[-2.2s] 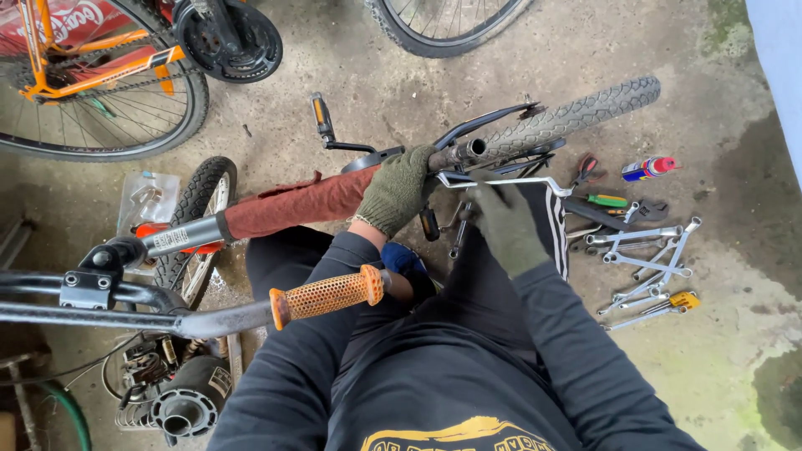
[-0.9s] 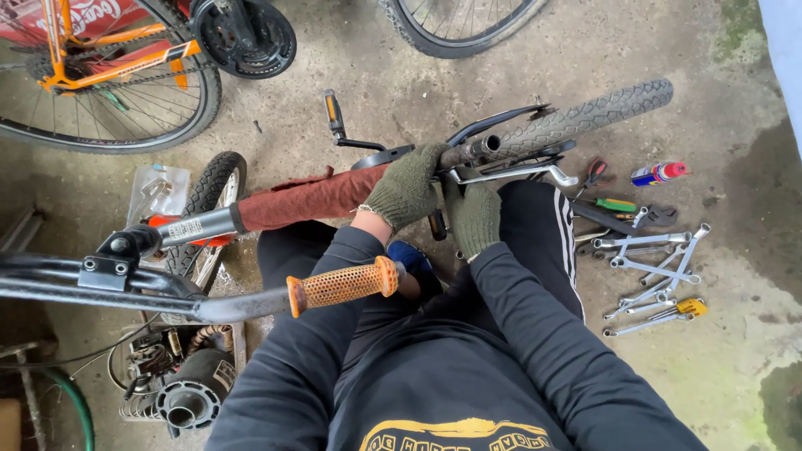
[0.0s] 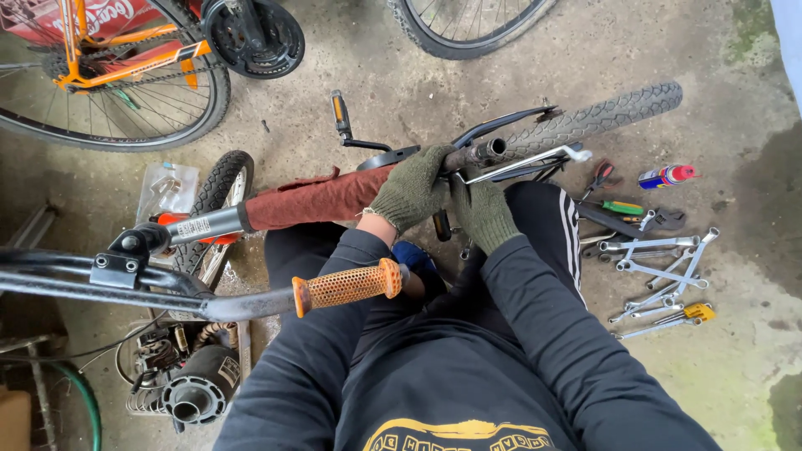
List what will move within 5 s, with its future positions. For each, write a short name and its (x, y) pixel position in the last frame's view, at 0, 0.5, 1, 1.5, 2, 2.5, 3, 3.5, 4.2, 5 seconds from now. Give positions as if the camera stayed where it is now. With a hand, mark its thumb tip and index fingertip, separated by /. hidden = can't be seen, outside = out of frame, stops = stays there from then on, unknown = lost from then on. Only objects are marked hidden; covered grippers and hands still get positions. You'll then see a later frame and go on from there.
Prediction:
silver offset ring wrench: (519, 164) (524, 165) (536, 237) (530, 242) (527, 234) (475, 264) (459, 230) (426, 223) (438, 217) (431, 210)
left hand: (445, 183)/(455, 150) (445, 182)/(457, 150) (463, 222)/(461, 211) (456, 219)/(457, 212) (458, 218)/(461, 211) (444, 202)/(452, 194) (436, 176)/(439, 144) (440, 176)/(449, 150) stops
right hand: (453, 188)/(453, 178) (458, 180)/(458, 176) (455, 227)/(456, 211) (461, 241)/(464, 208) (524, 226)/(469, 247) (464, 222)/(455, 222) (476, 190)/(464, 208) (453, 179)/(457, 179) (433, 203)/(451, 174) (445, 188)/(449, 169)

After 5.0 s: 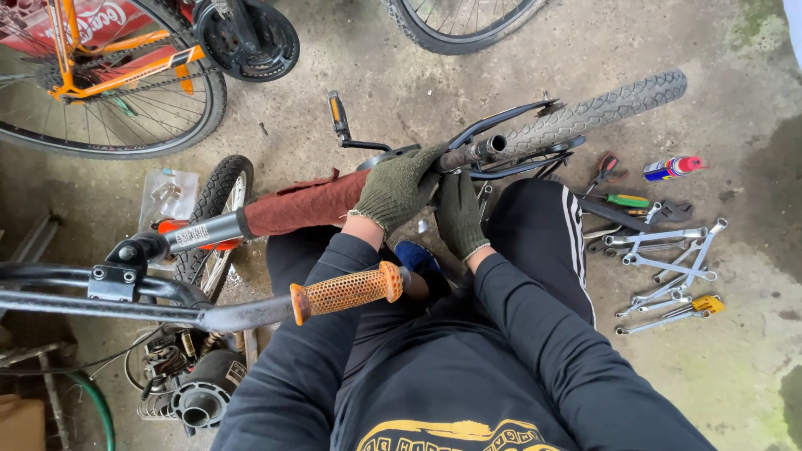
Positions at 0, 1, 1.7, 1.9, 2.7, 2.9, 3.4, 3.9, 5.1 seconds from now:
left hand: (438, 174)/(444, 149) (418, 216)/(414, 210) (419, 220)/(407, 223) (418, 219)/(409, 218) (470, 168)/(483, 127) (468, 168)/(486, 133) (470, 169)/(490, 135) (459, 175)/(490, 135) (469, 174)/(497, 130)
right hand: (442, 188)/(446, 169) (461, 180)/(445, 178) (462, 183)/(457, 182) (458, 182)/(451, 183) (457, 171)/(444, 175) (457, 174)/(449, 173) (470, 170)/(451, 163) (475, 158)/(458, 153) (441, 166)/(429, 162)

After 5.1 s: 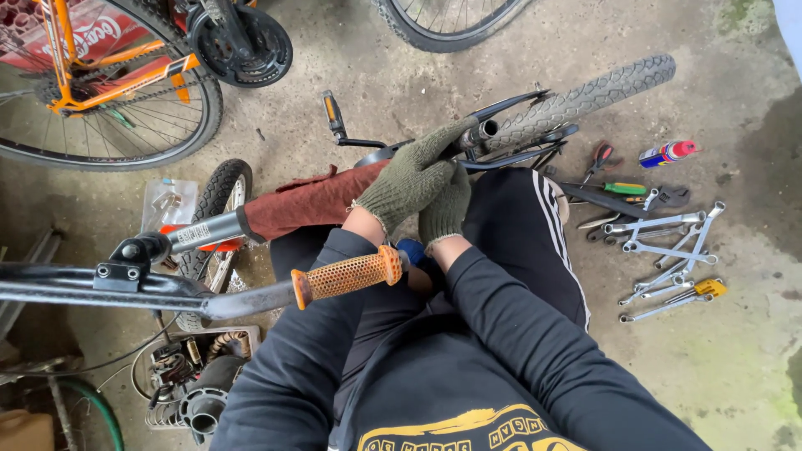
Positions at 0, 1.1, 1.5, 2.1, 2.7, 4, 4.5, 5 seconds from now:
silver offset ring wrench: hidden hidden hidden hidden hidden (436, 198) (440, 163) (449, 151)
left hand: (450, 167)/(473, 122) (441, 187)/(446, 142) (442, 189)/(450, 143) (444, 190)/(449, 140) (438, 172)/(448, 146) (462, 219)/(453, 129) (474, 168)/(460, 142) (470, 161)/(455, 141)
right hand: (424, 163)/(413, 160) (434, 166)/(428, 160) (437, 172)/(434, 171) (451, 162)/(444, 172) (455, 169)/(439, 182) (457, 166)/(441, 162) (444, 191)/(441, 183) (444, 173)/(451, 170)

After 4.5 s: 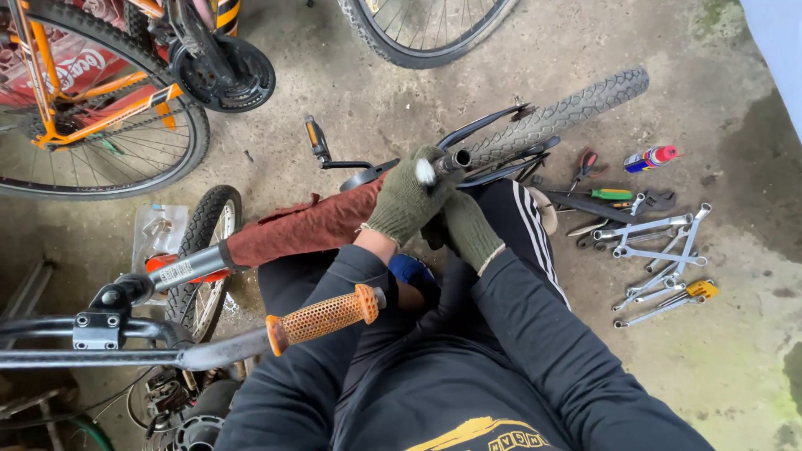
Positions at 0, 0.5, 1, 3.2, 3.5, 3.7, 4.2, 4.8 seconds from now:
silver offset ring wrench: (427, 179) (434, 170) (489, 175) (551, 169) (551, 169) (551, 169) (614, 188) (656, 192)
left hand: (461, 185)/(446, 159) (456, 179)/(440, 159) (432, 202)/(438, 158) (585, 217)/(590, 168) (578, 215)/(584, 170) (566, 209)/(575, 167) (568, 233)/(571, 201) (613, 189)/(597, 179)
right hand: (434, 204)/(431, 196) (432, 190)/(439, 186) (440, 190)/(446, 184) (530, 192)/(528, 183) (551, 165)/(572, 171) (530, 188)/(533, 191) (598, 193)/(604, 190) (619, 196)/(627, 193)

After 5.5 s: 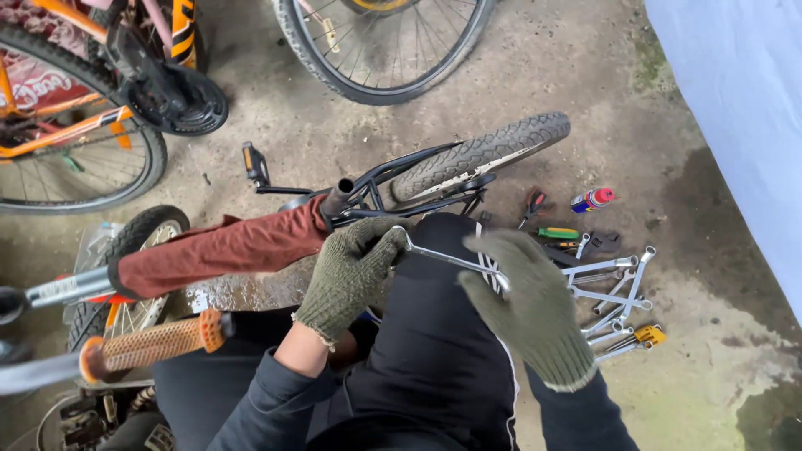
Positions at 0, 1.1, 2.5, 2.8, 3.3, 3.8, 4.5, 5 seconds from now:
silver offset ring wrench: (451, 259) (393, 231) (433, 226) (434, 225) (430, 218) (391, 237) (393, 232) (406, 227)
small black bicycle with cloth-wrapped frame: (257, 243) (291, 257) (291, 268) (289, 269) (289, 270) (283, 272) (276, 272) (238, 264)
left hand: (401, 235)/(408, 231) (374, 227)/(375, 208) (382, 230)/(381, 213) (380, 230)/(382, 212) (384, 227)/(385, 210) (382, 230)/(380, 211) (378, 228)/(375, 215) (359, 246)/(365, 220)
right hand: (461, 279)/(467, 247) (372, 249)/(381, 244) (369, 237)/(373, 226) (372, 244)/(380, 230) (376, 249)/(383, 237) (384, 250)/(390, 234) (397, 231)/(410, 230) (405, 232)/(419, 231)

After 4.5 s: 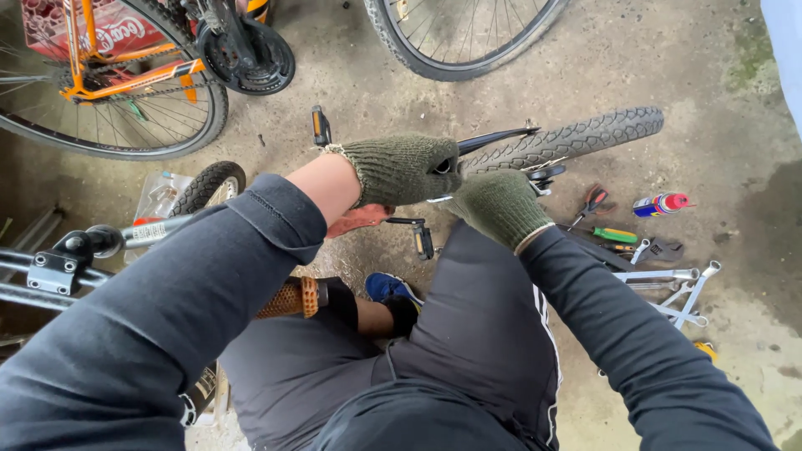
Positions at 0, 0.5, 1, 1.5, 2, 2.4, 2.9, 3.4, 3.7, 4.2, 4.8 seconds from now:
silver offset ring wrench: (449, 198) (461, 195) (458, 185) (464, 195) (464, 191) stops
small black bicycle with cloth-wrapped frame: (345, 219) (308, 207) (308, 207) (305, 208) stops
left hand: (452, 185)/(446, 173) (426, 203)/(432, 178) (409, 201)/(412, 178) (410, 200)/(407, 159) (406, 196)/(397, 164) stops
right hand: (455, 197)/(467, 197) (461, 199)/(475, 200) (454, 190)/(469, 181) (471, 199)/(471, 190) (477, 197)/(487, 187) (469, 195)/(483, 191) (477, 189)/(485, 185) (468, 191)/(485, 188) (473, 186)/(485, 181) stops

